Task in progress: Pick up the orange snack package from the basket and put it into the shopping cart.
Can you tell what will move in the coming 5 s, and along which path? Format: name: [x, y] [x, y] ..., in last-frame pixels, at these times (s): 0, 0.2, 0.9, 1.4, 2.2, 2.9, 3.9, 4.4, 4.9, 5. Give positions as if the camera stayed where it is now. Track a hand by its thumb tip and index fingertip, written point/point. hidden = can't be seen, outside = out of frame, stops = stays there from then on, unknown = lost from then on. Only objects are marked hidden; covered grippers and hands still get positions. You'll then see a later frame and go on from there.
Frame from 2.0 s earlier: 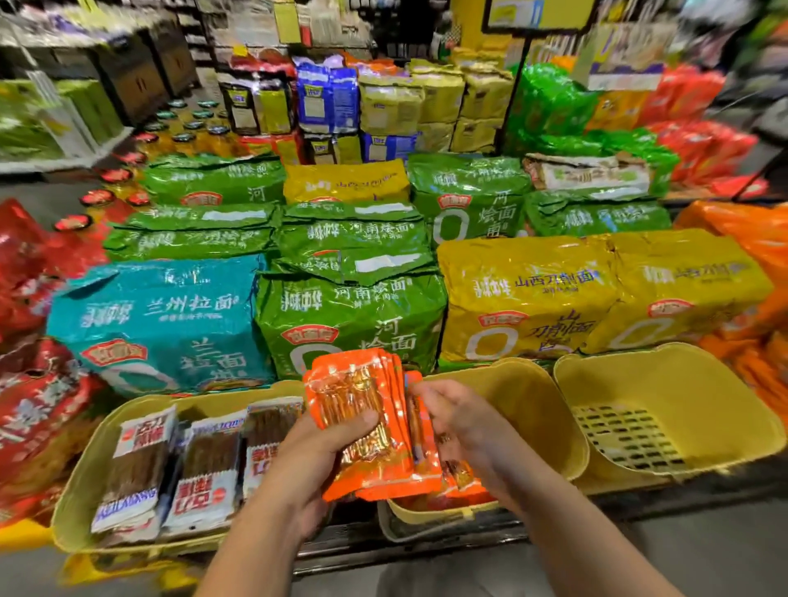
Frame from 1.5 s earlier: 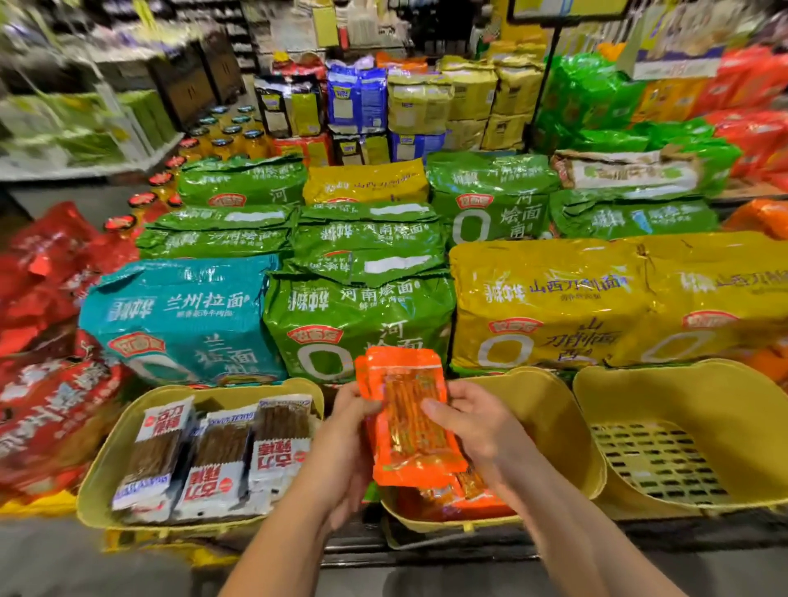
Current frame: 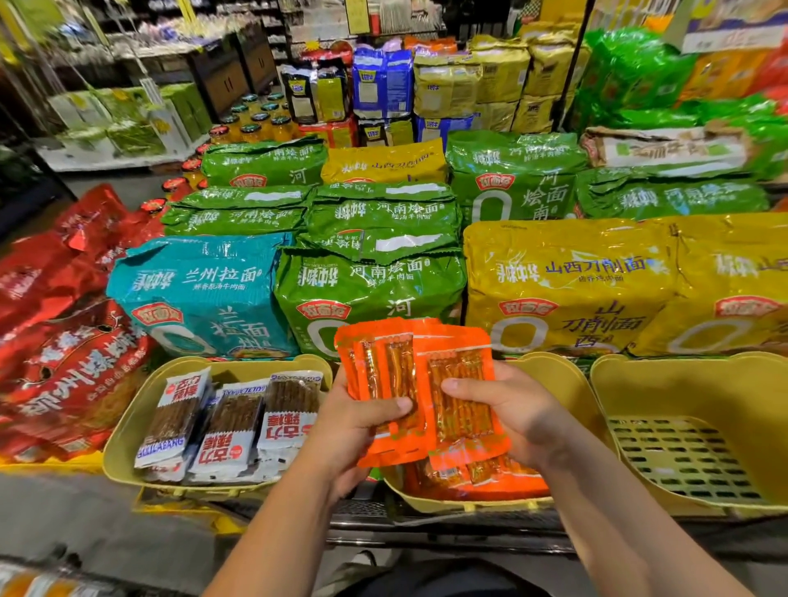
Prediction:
stack of orange snack packages: [387, 391] [383, 392] [360, 400] [397, 394] [409, 417] [351, 399] [436, 399] [437, 413] [451, 449] [450, 449]
orange snack package: [461, 396] [480, 394] [473, 429] [503, 439] [519, 492] [519, 492] hidden hidden hidden hidden
orange snack package: hidden hidden hidden hidden [451, 408] [504, 410] [502, 443] [509, 423] [497, 445] [499, 449]
left hand: [416, 413]/[398, 362] [400, 405]/[388, 363] [382, 406]/[368, 369] [416, 401]/[404, 362] [430, 418]/[416, 375] [363, 388]/[358, 363] [434, 403]/[430, 378] [448, 408]/[434, 400] [429, 445]/[432, 431] [433, 466]/[434, 448]
right hand: [444, 385]/[433, 366] [465, 392]/[454, 376] [458, 436]/[471, 433] [492, 431]/[513, 421] [438, 390]/[428, 380] [494, 415]/[492, 398] [495, 435]/[510, 445] [510, 417]/[521, 406] [492, 455]/[482, 435] [485, 450]/[473, 429]

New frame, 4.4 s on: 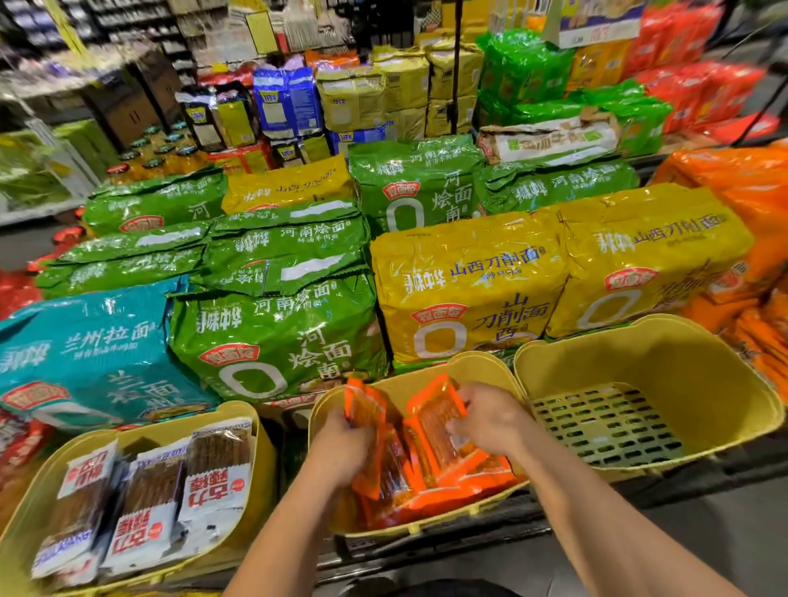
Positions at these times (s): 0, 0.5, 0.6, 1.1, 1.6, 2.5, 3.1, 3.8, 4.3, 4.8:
stack of orange snack packages: [367, 437] [393, 468] [394, 468] [385, 469] [366, 487] hidden hidden hidden hidden hidden
orange snack package: [446, 428] [440, 452] [441, 456] [440, 452] [428, 483] hidden hidden hidden hidden hidden
left hand: [380, 429]/[369, 421] [372, 469]/[376, 451] [380, 488]/[381, 468] [367, 445]/[372, 435] [316, 436]/[302, 408] outside outside outside outside outside
right hand: [447, 422]/[457, 408] [436, 464]/[427, 445] [427, 461]/[416, 440] [426, 460]/[425, 440] [340, 443]/[334, 391] outside outside outside outside outside

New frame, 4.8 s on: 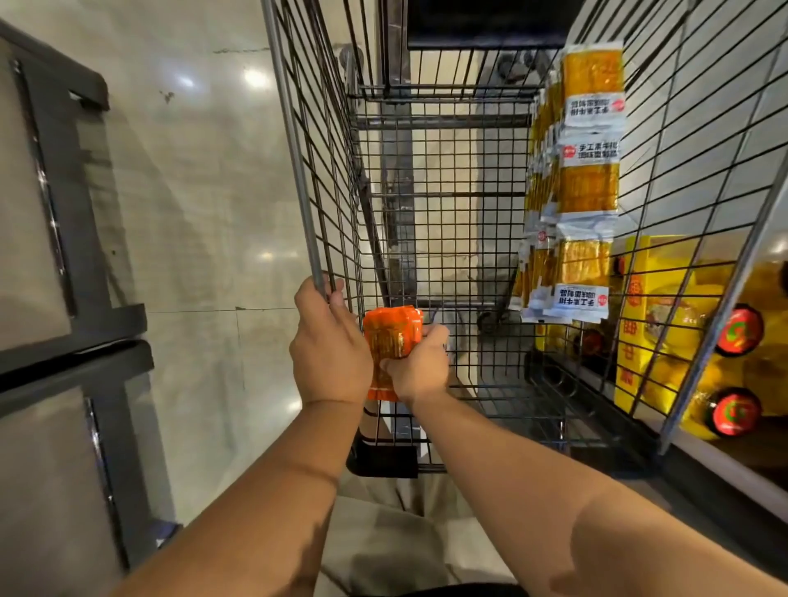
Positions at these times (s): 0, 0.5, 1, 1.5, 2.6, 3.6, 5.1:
orange snack package: [392, 350] [445, 347] [503, 338] [521, 338] [539, 365] hidden hidden
stack of orange snack packages: hidden [394, 354] [410, 342] [397, 340] [419, 352] hidden hidden
left hand: [330, 293]/[320, 279] [352, 295]/[313, 271] [423, 353]/[426, 352] [418, 354]/[370, 332] [459, 338]/[399, 332] unknown
right hand: [387, 362]/[416, 338] [436, 362]/[441, 346] [487, 349]/[494, 332] [503, 345]/[517, 328] [507, 374]/[513, 352] unknown

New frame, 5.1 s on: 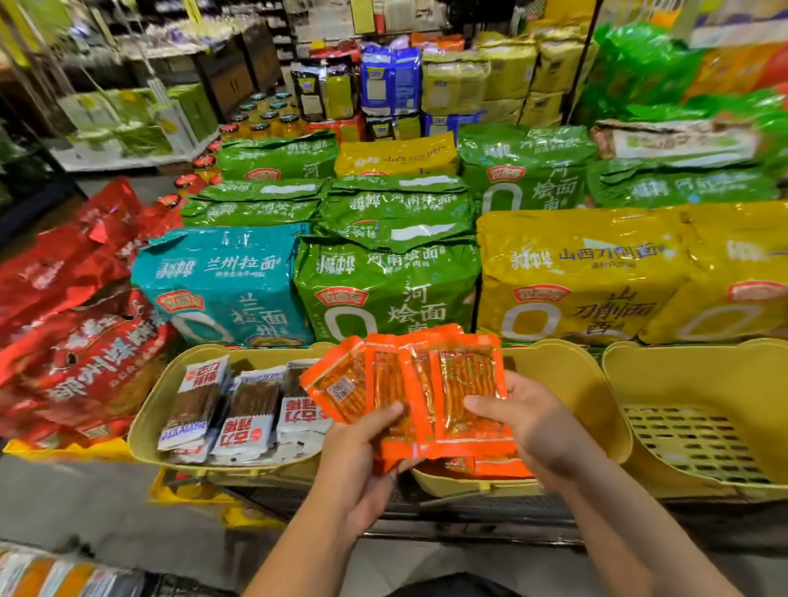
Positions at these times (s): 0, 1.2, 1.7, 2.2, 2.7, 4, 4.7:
orange snack package: [468, 394] [510, 419] [595, 468] [595, 468] hidden hidden hidden
stack of orange snack packages: [376, 391] [364, 401] [400, 403] [373, 409] [364, 425] [399, 402] [373, 403]
orange snack package: hidden hidden [503, 431] [549, 408] [498, 460] stops
orange snack package: hidden hidden hidden hidden hidden [471, 395] [530, 413]
left hand: [409, 414]/[407, 390] [387, 428]/[374, 397] [425, 414]/[425, 391] [400, 425]/[390, 394] [385, 435]/[380, 401] [409, 394]/[404, 379] [380, 402]/[381, 386]
right hand: [460, 401]/[454, 383] [510, 418]/[525, 409] [450, 414]/[441, 401] [508, 404]/[509, 388] [549, 399]/[544, 365] [467, 401]/[464, 384] [547, 407]/[541, 368]

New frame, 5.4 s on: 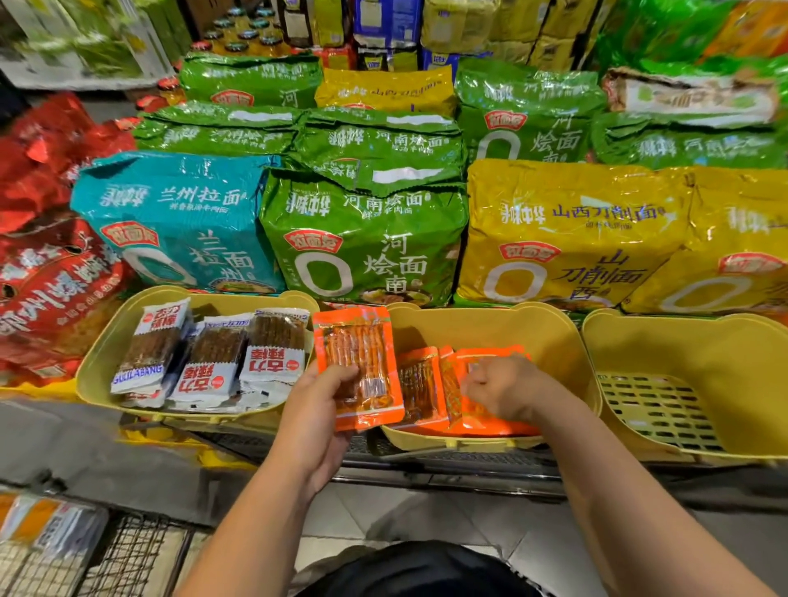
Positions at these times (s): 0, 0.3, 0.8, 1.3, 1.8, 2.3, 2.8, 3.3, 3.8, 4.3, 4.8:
stack of orange snack packages: [358, 367] [397, 365] [441, 384] [451, 401] stops
left hand: [357, 371]/[365, 358] [391, 373]/[392, 358] [300, 346]/[298, 337] [72, 501]/[63, 493] outside outside outside outside outside outside outside
right hand: [467, 382]/[470, 387] [477, 343]/[475, 364] [474, 366]/[492, 342] [210, 420]/[196, 390] outside outside outside outside outside outside outside

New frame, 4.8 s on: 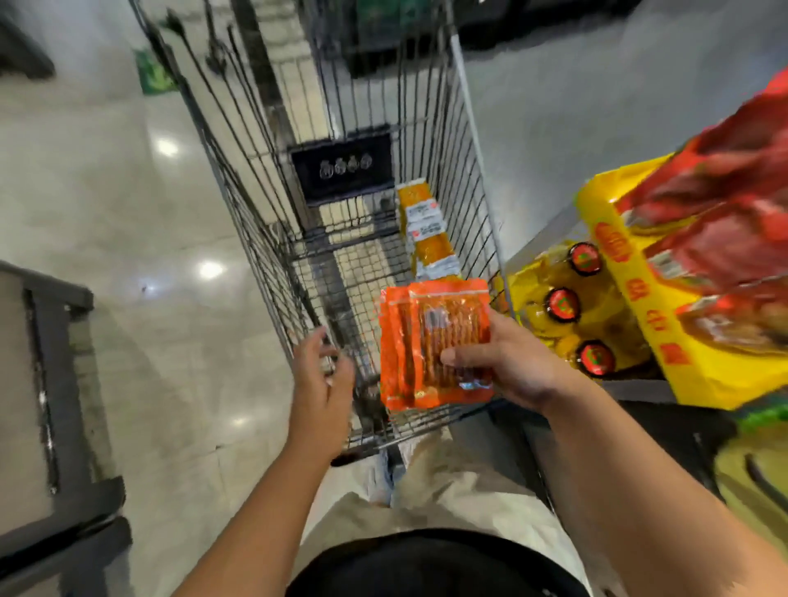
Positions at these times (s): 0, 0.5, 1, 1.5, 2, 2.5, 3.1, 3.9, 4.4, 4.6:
bunch of orange snack packages: [437, 343] [675, 441] outside outside outside outside outside outside outside outside
left hand: [347, 352]/[330, 327] [688, 504]/[651, 369] outside outside outside outside outside outside outside outside
right hand: [442, 364]/[429, 330] [682, 479]/[688, 391] outside outside outside outside outside outside outside outside

